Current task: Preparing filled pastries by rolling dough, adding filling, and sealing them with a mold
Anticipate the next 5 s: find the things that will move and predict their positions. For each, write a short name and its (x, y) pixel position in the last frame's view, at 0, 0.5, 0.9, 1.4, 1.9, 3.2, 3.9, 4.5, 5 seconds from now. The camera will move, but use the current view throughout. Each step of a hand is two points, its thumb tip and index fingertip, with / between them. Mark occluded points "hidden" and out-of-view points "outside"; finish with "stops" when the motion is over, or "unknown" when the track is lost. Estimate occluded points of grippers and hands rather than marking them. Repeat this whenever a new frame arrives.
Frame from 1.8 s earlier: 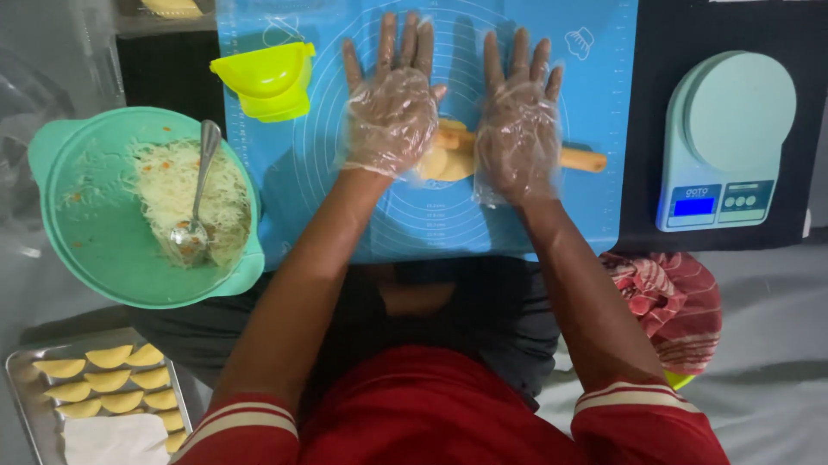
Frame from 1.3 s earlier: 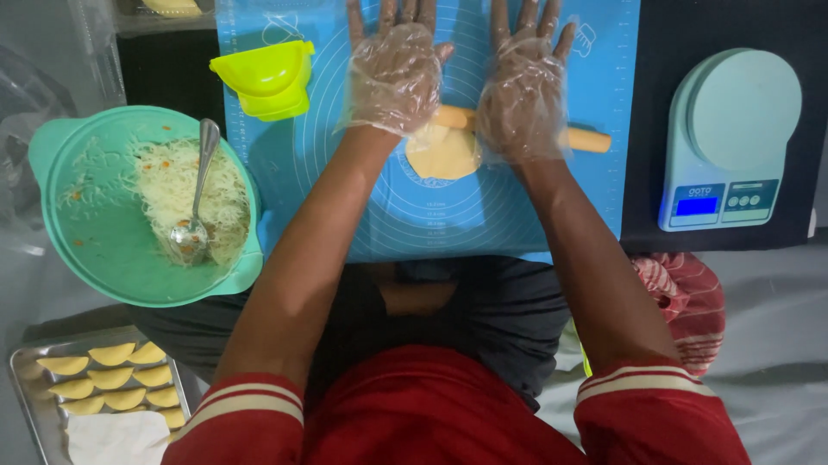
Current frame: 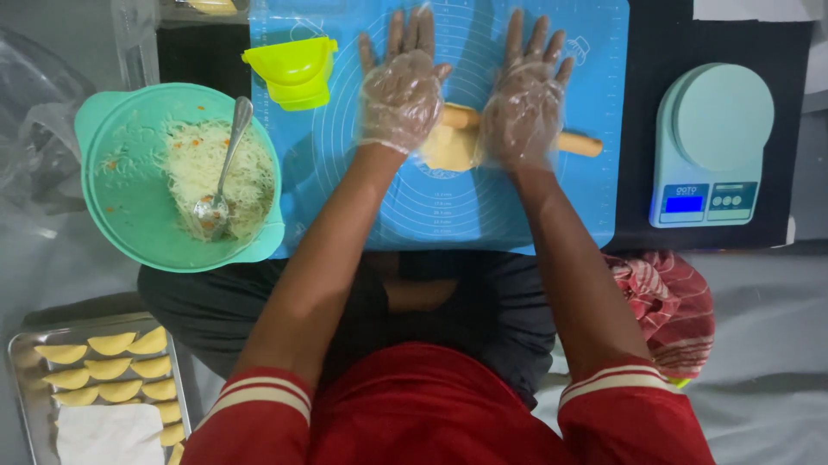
wooden rolling pin: (492, 124) (504, 94) (507, 83) (492, 120) (487, 139) (480, 170) (478, 177) (477, 184) (473, 217)
right hand: (503, 66)/(519, 17) (514, 18)/outside (488, 79)/(507, 32) (482, 122)/(488, 105) (480, 121)/(492, 74) (483, 176)/(479, 134) (482, 197)/(472, 152) (484, 212)/(470, 169) (475, 224)/(476, 220)

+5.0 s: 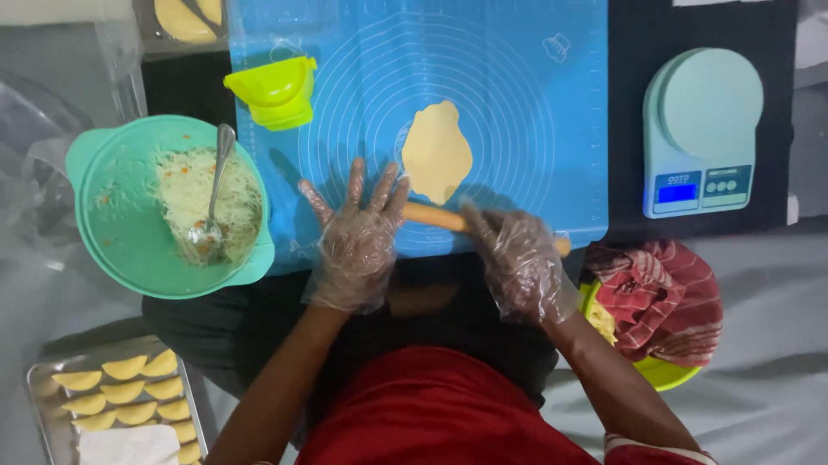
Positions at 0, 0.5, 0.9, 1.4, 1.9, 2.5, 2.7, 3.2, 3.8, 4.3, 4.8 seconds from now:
wooden rolling pin: (463, 223) (463, 198) (473, 184) (488, 181) (506, 168) (480, 169) (489, 165) (532, 140) (443, 199) (411, 212) (393, 204)
left hand: (403, 211)/(408, 178) (481, 135)/(472, 70) (506, 115)/(511, 52) (526, 102)/(526, 59) (520, 47)/(508, 22) (511, 94)/(506, 29) (521, 86)/(519, 24) (554, 33)/outside (447, 268)/(444, 244) (430, 275)/(444, 267) (410, 261)/(419, 265)
right hand: (466, 230)/(466, 225) (485, 227)/(484, 184) (500, 224)/(488, 169) (517, 206)/(514, 162) (507, 213)/(528, 172) (514, 205)/(502, 162) (531, 191)/(515, 154) (529, 186)/(544, 151) (434, 225)/(446, 179) (393, 106)/(377, 56) (322, 124)/(343, 44)

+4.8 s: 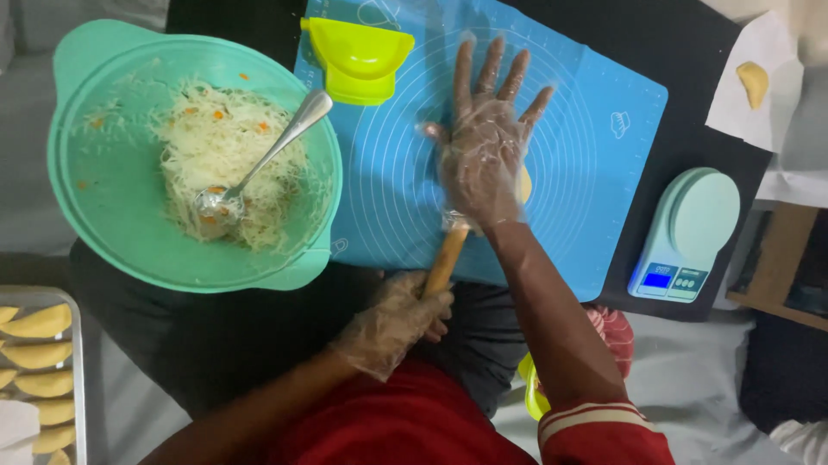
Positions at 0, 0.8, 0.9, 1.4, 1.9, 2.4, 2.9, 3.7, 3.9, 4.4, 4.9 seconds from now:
wooden rolling pin: (455, 232) (480, 240) (476, 236) (458, 220) (447, 213) (471, 229) (449, 209) (472, 228) (464, 218) (436, 204) (524, 233)
left hand: (449, 294)/(450, 296) (452, 310)/(450, 312) (453, 307)/(451, 309) (432, 290)/(435, 295) (420, 289)/(417, 290) (441, 297)/(442, 308) (420, 286)/(418, 291) (440, 295)/(440, 305) (428, 285)/(429, 297) (405, 279)/(387, 292) (508, 345)/(500, 342)
right hand: (412, 121)/(468, 45) (521, 108)/(579, 60) (490, 118)/(548, 59) (419, 123)/(477, 25) (436, 92)/(487, 7) (484, 115)/(536, 51) (425, 94)/(486, 9) (489, 124)/(540, 53) (447, 116)/(509, 29) (397, 55)/outside (519, 259)/(520, 221)

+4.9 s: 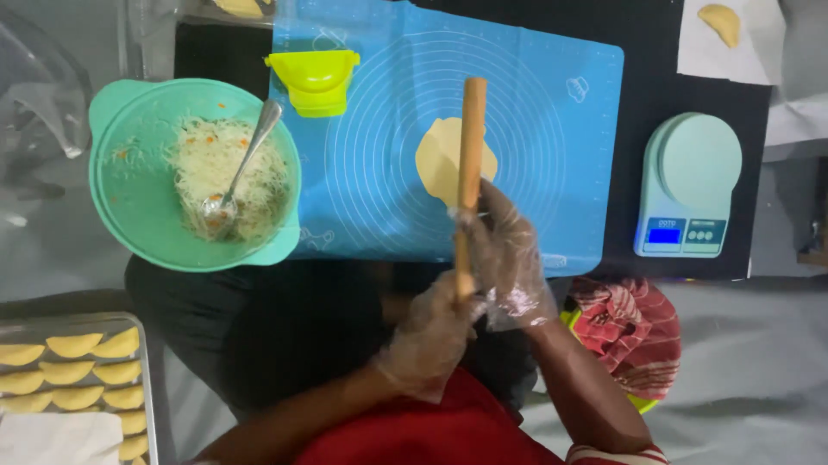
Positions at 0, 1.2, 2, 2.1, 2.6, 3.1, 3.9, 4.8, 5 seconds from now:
wooden rolling pin: (470, 191) (502, 119) (509, 147) (506, 152) (494, 170) (484, 198) (473, 227) (532, 162) (533, 170)
left hand: (480, 300)/(476, 301) (464, 78)/(471, 22) (464, 92)/(484, 51) (475, 114)/(482, 69) (467, 139)/(466, 88) (446, 190)/(455, 141) (424, 225)/(442, 190) (477, 201)/(487, 148) (478, 219)/(487, 163)
right hand: (459, 209)/(463, 180) (500, 120)/(470, 83) (500, 134)/(492, 145) (512, 160)/(495, 125) (492, 165)/(491, 169) (495, 211)/(481, 180) (478, 244)/(468, 212) (518, 168)/(516, 148) (521, 185)/(515, 158)

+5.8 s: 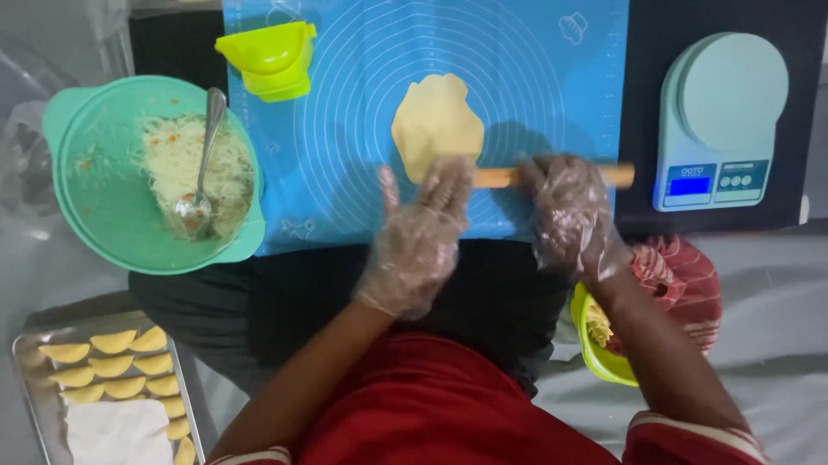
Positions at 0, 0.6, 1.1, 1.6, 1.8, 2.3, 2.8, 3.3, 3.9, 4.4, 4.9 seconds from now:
wooden rolling pin: (516, 177) (474, 184) (502, 185) (488, 207) (479, 204) (491, 209) (521, 176) (517, 163) (547, 132) (473, 191) (421, 210)
left hand: (463, 222)/(471, 163) (524, 133)/(531, 61) (567, 121)/(591, 57) (537, 80)/(529, 0) (536, 128)/(532, 55) (569, 139)/(576, 71) (503, 97)/(475, 30) (516, 87)/(522, 18) (573, 35)/outside (448, 238)/(457, 231) (435, 246)/(450, 247)
right hand: (509, 189)/(511, 160) (485, 214)/(489, 173) (495, 221)/(520, 179) (480, 250)/(508, 205) (472, 248)/(483, 205) (471, 263)/(508, 217) (533, 225)/(544, 183) (543, 202)/(541, 156) (554, 168)/(565, 140) (464, 218)/(480, 175) (394, 104)/(379, 51)

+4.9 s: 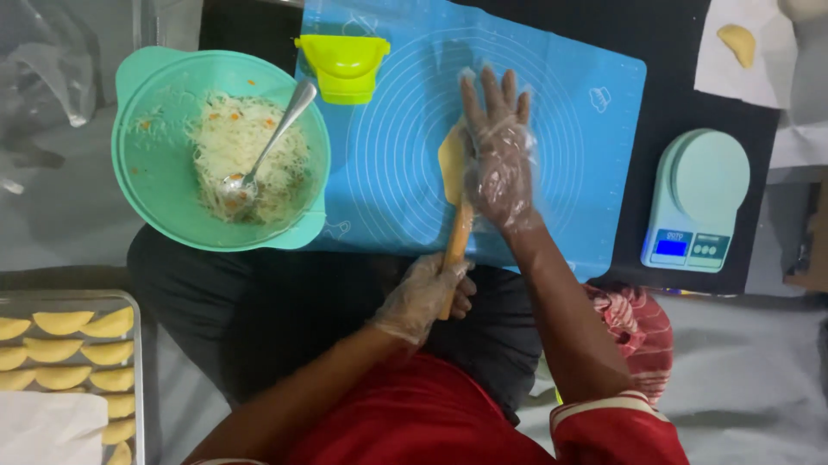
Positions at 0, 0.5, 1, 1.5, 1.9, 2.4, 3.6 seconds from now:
wooden rolling pin: (462, 226) (432, 207) (423, 202) (442, 204) (418, 194) (444, 183) (443, 187)
left hand: (462, 262)/(471, 266) (433, 251)/(440, 261) (418, 263)/(420, 272) (425, 256)/(439, 262) (409, 268)/(409, 255) (419, 263)/(419, 275) (439, 284)/(438, 285)
right hand: (465, 126)/(468, 77) (369, 127)/(418, 37) (395, 92)/(432, 2) (429, 117)/(464, 40) (358, 103)/(413, 16) (462, 64)/(507, 3) (459, 190)/(480, 145)

